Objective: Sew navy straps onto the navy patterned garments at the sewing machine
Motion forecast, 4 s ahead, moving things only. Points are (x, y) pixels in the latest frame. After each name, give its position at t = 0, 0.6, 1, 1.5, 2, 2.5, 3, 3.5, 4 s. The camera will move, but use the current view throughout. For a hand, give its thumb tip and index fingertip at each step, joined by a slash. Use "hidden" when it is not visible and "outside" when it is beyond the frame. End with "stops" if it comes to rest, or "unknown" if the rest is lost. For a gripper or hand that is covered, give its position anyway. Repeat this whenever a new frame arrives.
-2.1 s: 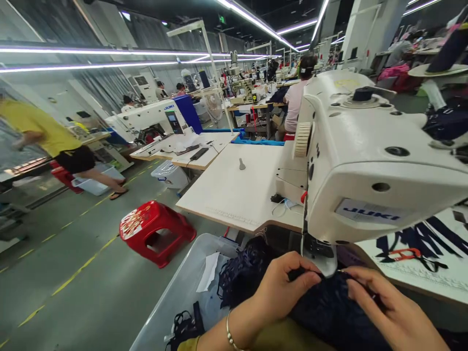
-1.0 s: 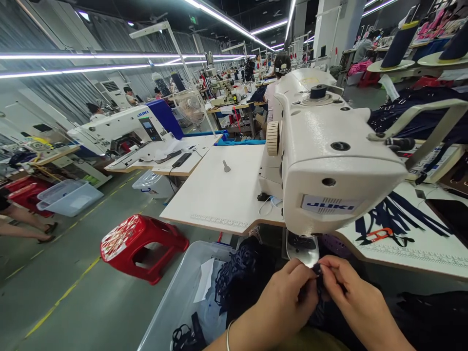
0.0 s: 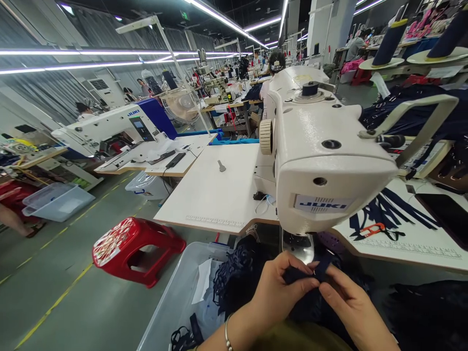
navy patterned garment: (314, 310) (314, 314) (317, 313) (313, 305) (320, 300) (322, 291) (324, 291) stops
navy strap with metal slider: (320, 269) (341, 290) (344, 301) (320, 265) (307, 245) (305, 242) hidden hidden hidden
left hand: (320, 283)/(307, 279) (308, 283)/(311, 281) (309, 290)/(313, 289) (304, 269)/(295, 267) (295, 279)/(309, 269) (301, 270)/(308, 255) (305, 267)/(306, 247) (306, 266)/(305, 244) (306, 266)/(304, 244)
right hand: (319, 280)/(310, 272) (321, 282)/(321, 285) (328, 293)/(322, 291) (308, 262)/(302, 255) (303, 246)/(310, 242) (311, 232)/(308, 229) (308, 224)/(302, 222) (305, 223)/(300, 226) (305, 225)/(301, 229)

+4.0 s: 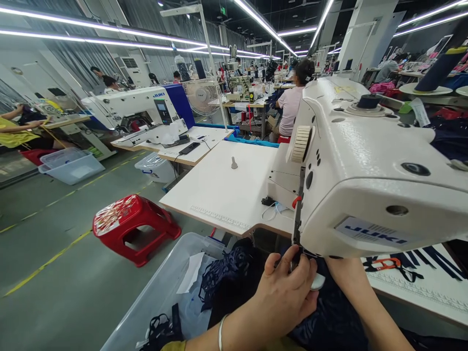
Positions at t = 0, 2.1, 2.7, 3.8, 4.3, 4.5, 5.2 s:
navy patterned garment: (333, 317) hidden (296, 293) (324, 312) (329, 312) (332, 313) (333, 311)
left hand: (315, 287)/(316, 263) (316, 313)/(296, 302) (314, 329)/(305, 313) (306, 283)/(318, 272) (300, 276)/(313, 260) (302, 275)/(312, 260) (305, 276)/(312, 257)

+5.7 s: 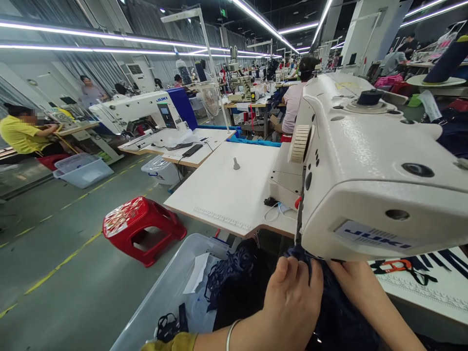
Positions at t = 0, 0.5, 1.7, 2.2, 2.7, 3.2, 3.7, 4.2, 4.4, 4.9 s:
navy patterned garment: (338, 312) (339, 318) (337, 316) (338, 316) (333, 308) (336, 307) (355, 334) (342, 327) (348, 329) (324, 322)
navy strap with metal slider: hidden hidden hidden hidden hidden hidden hidden (393, 252) (406, 256) (343, 265)
left hand: (305, 277)/(311, 259) (313, 278)/(315, 262) (320, 295)/(323, 269) (320, 295)/(322, 269) (312, 289)/(314, 265) (318, 289)/(320, 265) outside/(358, 317) (314, 267)/(313, 262) (325, 286)/(320, 274) (319, 290)/(322, 286)
right hand: (325, 251)/(317, 248) (326, 251)/(320, 251) (328, 254)/(324, 253) (327, 253)/(322, 250) (332, 253)/(328, 246) (347, 268)/(344, 270) outside/(367, 347) (389, 235)/(399, 247) (423, 238)/(417, 247) (335, 263)/(334, 264)

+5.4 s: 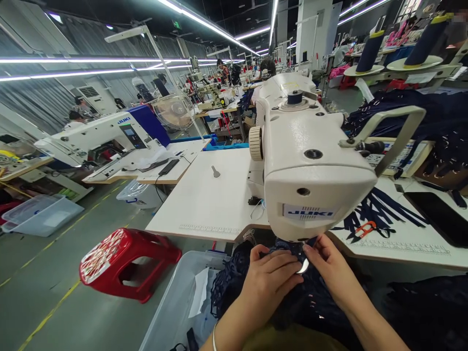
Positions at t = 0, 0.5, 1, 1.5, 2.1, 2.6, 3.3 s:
navy patterned garment: (307, 302) (309, 304) (319, 301) (321, 295) (322, 292) (318, 287) (317, 290)
navy strap with metal slider: (310, 245) (311, 243) (300, 248) hidden hidden hidden hidden
left hand: (304, 276)/(305, 267) (300, 277)/(307, 267) (302, 275)/(302, 260) (308, 273)/(302, 252) (308, 268)/(302, 249) (312, 276)/(300, 249) (309, 280)/(299, 252)
right hand: (303, 243)/(303, 242) (303, 242)/(305, 241) (303, 234)/(302, 235) (304, 234)/(297, 232) (302, 231)/(295, 228) stops

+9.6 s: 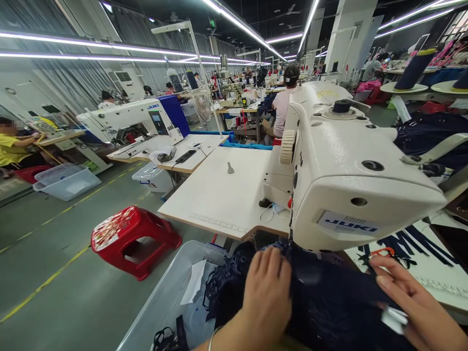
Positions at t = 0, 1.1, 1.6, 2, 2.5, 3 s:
navy patterned garment: (325, 297) (313, 305) (315, 305) (318, 307) stops
left hand: (288, 278)/(286, 257) (294, 292)/(309, 270) (298, 291)/(310, 266) (299, 285)/(308, 260) stops
right hand: (376, 268)/(365, 263) (321, 263)/(314, 255) (322, 262)/(309, 246) (318, 255)/(308, 253) (319, 255)/(316, 266) (318, 254)/(309, 254)

